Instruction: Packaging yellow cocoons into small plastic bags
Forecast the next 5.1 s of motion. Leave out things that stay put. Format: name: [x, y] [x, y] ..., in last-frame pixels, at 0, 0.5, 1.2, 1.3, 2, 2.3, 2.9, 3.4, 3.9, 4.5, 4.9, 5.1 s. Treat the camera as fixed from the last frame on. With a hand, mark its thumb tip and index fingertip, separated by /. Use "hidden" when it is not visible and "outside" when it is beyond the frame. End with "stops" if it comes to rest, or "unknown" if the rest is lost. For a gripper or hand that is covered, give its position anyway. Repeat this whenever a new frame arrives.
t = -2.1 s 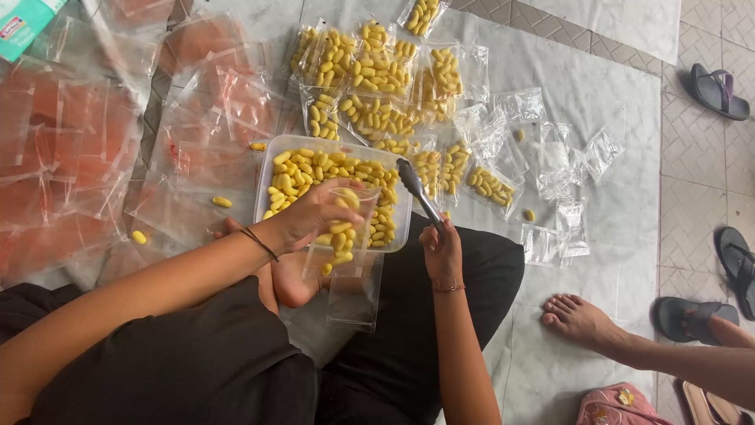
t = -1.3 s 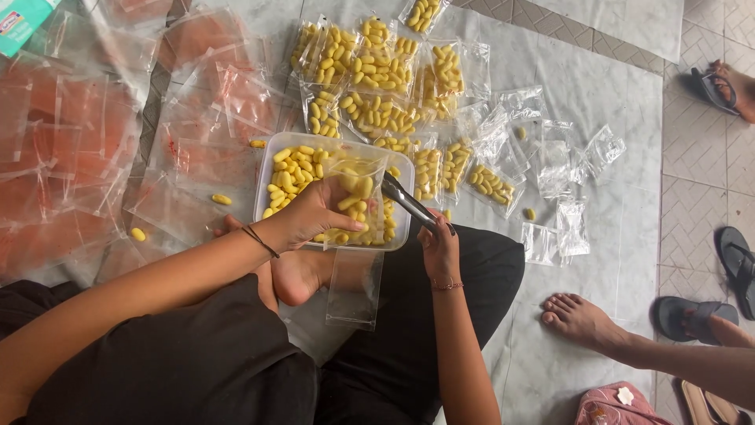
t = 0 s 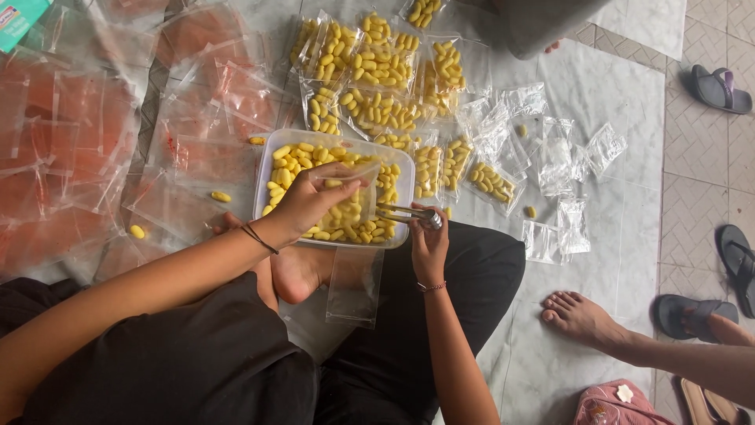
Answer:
metal tongs with black tips: [408, 215] [410, 218] [415, 212] [407, 214] [424, 212] [424, 212] [420, 211] [417, 211] [420, 212] [442, 200] [476, 215] [468, 209]
small clear plastic bag: [352, 198] [352, 211] [345, 223] [347, 226] [353, 236] [353, 240] [357, 262] [351, 271] [346, 264] [349, 230] [362, 222] [364, 221]
yellow cocoon: hidden hidden hidden hidden hidden hidden hidden hidden hidden [401, 177] [399, 207] [389, 205]
left hand: [359, 179]/[364, 179] [347, 168]/[362, 166] [351, 198]/[370, 154] [350, 198]/[366, 161] [372, 196]/[392, 190] [377, 214]/[375, 199] [370, 203]/[371, 206] [371, 207]/[367, 222] [369, 199]/[385, 211] [378, 247]/[393, 188] [375, 245]/[398, 194] [371, 245]/[395, 199]
right hand: [413, 218]/[424, 208] [411, 219]/[423, 208] [423, 216]/[431, 207] [407, 219]/[417, 208] [448, 216]/[445, 210] [447, 216]/[443, 210] [445, 215]/[442, 209] [445, 215]/[442, 210] [443, 215]/[441, 210] [479, 212]/[473, 204] [538, 229]/[525, 200] [529, 223]/[517, 193]

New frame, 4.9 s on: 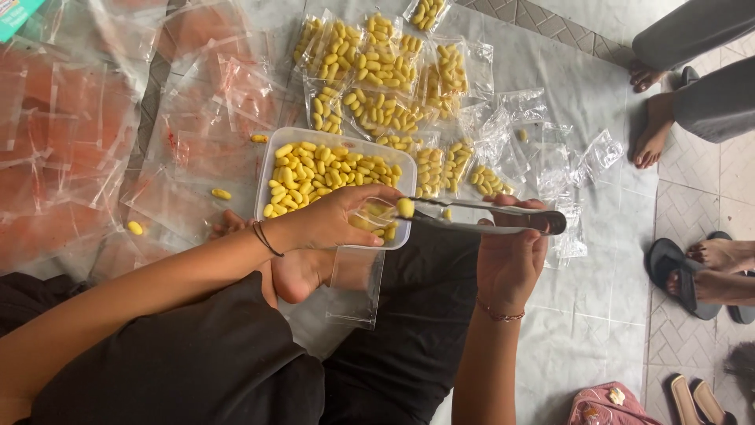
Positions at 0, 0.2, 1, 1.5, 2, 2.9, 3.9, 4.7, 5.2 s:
metal tongs with black tips: [481, 217] [474, 212] [397, 225] [487, 217] [499, 207] [495, 208] [458, 215] [497, 215] [427, 207]
small clear plastic bag: [368, 222] [370, 221] [351, 211] [369, 214] [362, 220] [358, 223] [368, 221] [359, 222] [357, 232]
yellow cocoon: [405, 208] [395, 206] [363, 188] hidden hidden hidden hidden hidden hidden
yellow cocoon: hidden hidden hidden hidden hidden hidden [396, 203] [362, 202] hidden
left hand: [381, 245]/[405, 195] [377, 245]/[401, 200] [366, 180]/[377, 152] [379, 233]/[397, 188] [385, 216]/[406, 197] [381, 219]/[402, 190] [385, 246]/[404, 206] [380, 223]/[401, 191] [380, 236]/[402, 214]
right hand: [543, 233]/[530, 204] [534, 227]/[523, 197] [399, 228]/[409, 218] [534, 238]/[535, 219] [545, 237]/[546, 215] [537, 239]/[536, 221] [517, 233]/[511, 208] [542, 242]/[542, 229] [451, 210]/[465, 186]

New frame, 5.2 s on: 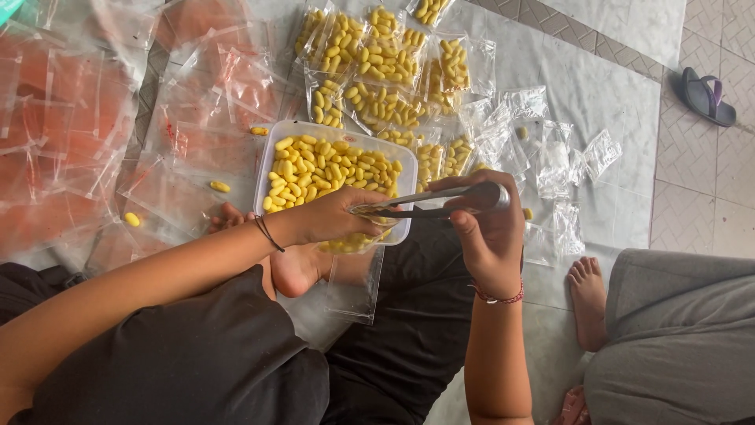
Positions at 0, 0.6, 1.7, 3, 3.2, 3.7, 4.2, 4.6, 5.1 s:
metal tongs with black tips: [431, 204] [388, 226] hidden hidden hidden hidden hidden [385, 222] [385, 222]
small clear plastic bag: [359, 228] [355, 213] [376, 224] [387, 226] [382, 229] [385, 216] [406, 201] [394, 182] [414, 166]
left hand: [382, 232]/[404, 211] [377, 163]/[391, 164] [396, 206]/[387, 212] [388, 210]/[388, 215] [391, 217]/[389, 218] [389, 215]/[390, 204] [388, 218]/[381, 211] [391, 182]/[384, 190] [366, 171]/[360, 173]
right hand: [455, 208]/[469, 183] [403, 237]/[397, 225] [400, 213]/[403, 211] [396, 223]/[402, 216] [393, 218]/[399, 222] [418, 202]/[421, 204] [391, 207]/[398, 191] [398, 210]/[402, 203] [389, 225]/[384, 226]

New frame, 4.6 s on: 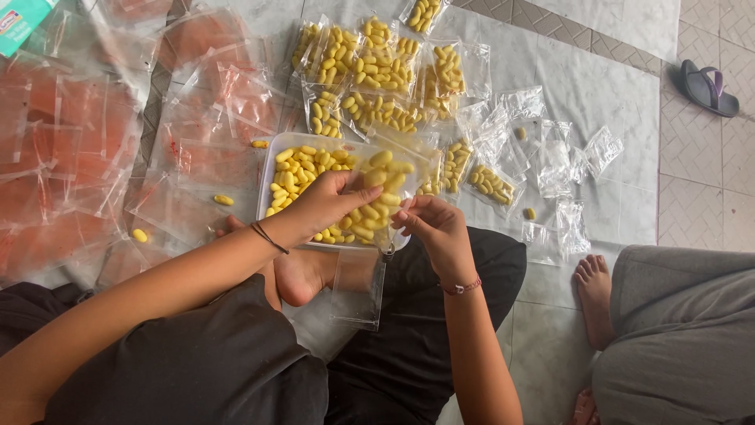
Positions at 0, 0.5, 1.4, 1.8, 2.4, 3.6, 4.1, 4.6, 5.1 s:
metal tongs with black tips: [387, 230] [387, 230] [387, 230] [387, 230] [418, 227] [451, 241] [426, 256] [381, 250] [460, 219]
small clear plastic bag: [387, 187] [410, 170] [454, 138] stops
small clear plastic bag: [356, 288] [356, 288] [378, 223] [369, 213] [369, 216] [363, 210] [335, 201] [306, 251] [374, 194]
left hand: [387, 187]/[381, 195] [363, 177]/[358, 179] [384, 276]/[403, 173] [392, 258]/[390, 177] [394, 259]/[392, 161] [389, 246]/[392, 169] [384, 259]/[400, 201] [328, 282]/[313, 209] [393, 228]/[399, 136]
right hand: [396, 213]/[400, 206] [389, 229]/[384, 230] [394, 230]/[393, 233] [380, 227]/[384, 211] [429, 225]/[455, 208] [470, 272]/[514, 230] [446, 283]/[479, 228] [395, 279]/[377, 256] [447, 257]/[460, 213]

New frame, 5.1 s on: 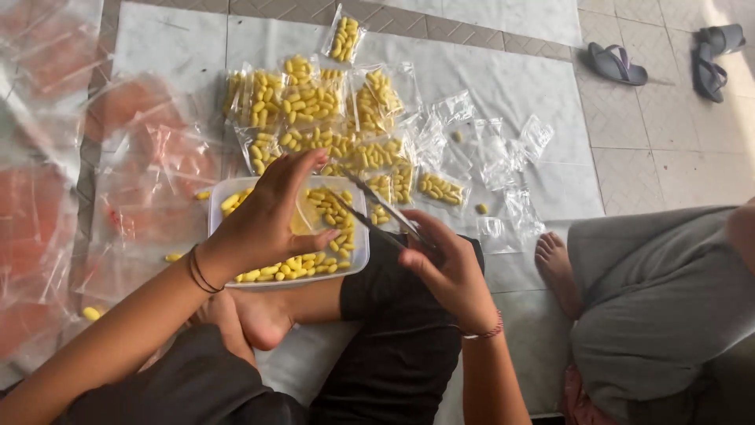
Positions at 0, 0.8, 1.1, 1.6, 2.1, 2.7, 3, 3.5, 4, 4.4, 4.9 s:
metal tongs with black tips: [380, 221] [414, 250] [391, 243] [381, 206] [331, 216] [336, 227] [336, 228] [373, 201] [331, 208] [347, 220] [343, 211]
small clear plastic bag: [304, 210] [323, 206] [296, 192] [267, 195] [283, 200] [301, 215] [301, 215] [295, 208] [287, 206] [297, 208] [300, 211]
left hand: [335, 239]/[323, 151] [358, 238]/[363, 161] [365, 252]/[375, 186] [298, 185]/[286, 169] [295, 218]/[288, 176] [313, 233]/[309, 187] [317, 237]/[321, 191] [301, 225]/[306, 185] [295, 223]/[296, 185] [303, 226]/[301, 186] [309, 228]/[309, 187]
right hand: [393, 258]/[401, 214] [435, 271]/[425, 247] [397, 257]/[389, 232] [380, 224]/[394, 211] [334, 233]/[342, 219] [346, 258]/[350, 231] [344, 256]/[348, 219] [371, 222]/[382, 203] [332, 224]/[339, 208] [355, 249]/[362, 219] [353, 244]/[358, 217]

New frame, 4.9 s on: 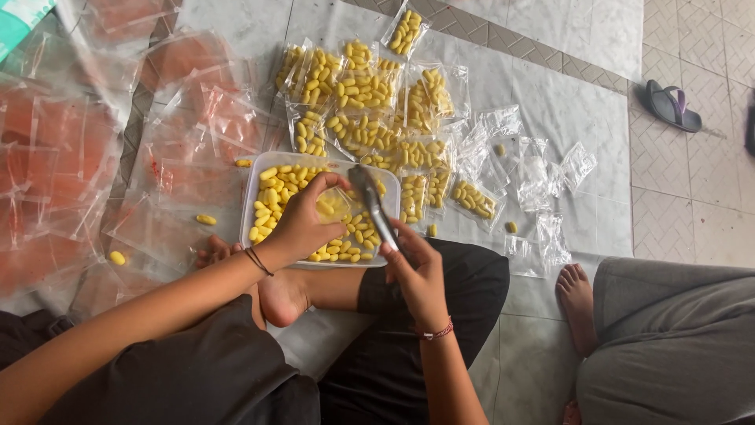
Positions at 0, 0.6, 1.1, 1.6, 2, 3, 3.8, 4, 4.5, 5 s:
metal tongs with black tips: [376, 213] [357, 239] [371, 225] [389, 217] [354, 223] [384, 244] [361, 257] [366, 254] [417, 247] [407, 246]
small clear plastic bag: [334, 205] [315, 193] [327, 204] [326, 199] [327, 198] [321, 213] [322, 248] [318, 249] [320, 253] [315, 260]
yellow cocoon: hidden hidden [349, 180] [322, 198] [319, 194] hidden hidden hidden hidden hidden
left hand: [340, 224]/[346, 183] [321, 204]/[324, 170] [337, 223]/[338, 181] [332, 216]/[338, 178] [339, 219]/[330, 170] [346, 249]/[371, 208] [322, 185]/[358, 185] [334, 199]/[366, 196] [339, 254]/[367, 222] [340, 240]/[364, 229]
right hand: [383, 247]/[390, 221] [355, 245]/[361, 231] [379, 257]/[387, 228] [386, 238]/[398, 223] [358, 240]/[365, 223] [383, 261]/[386, 236] [355, 265]/[365, 252] [366, 262]/[373, 250] [429, 270]/[430, 241] [416, 268]/[415, 240]

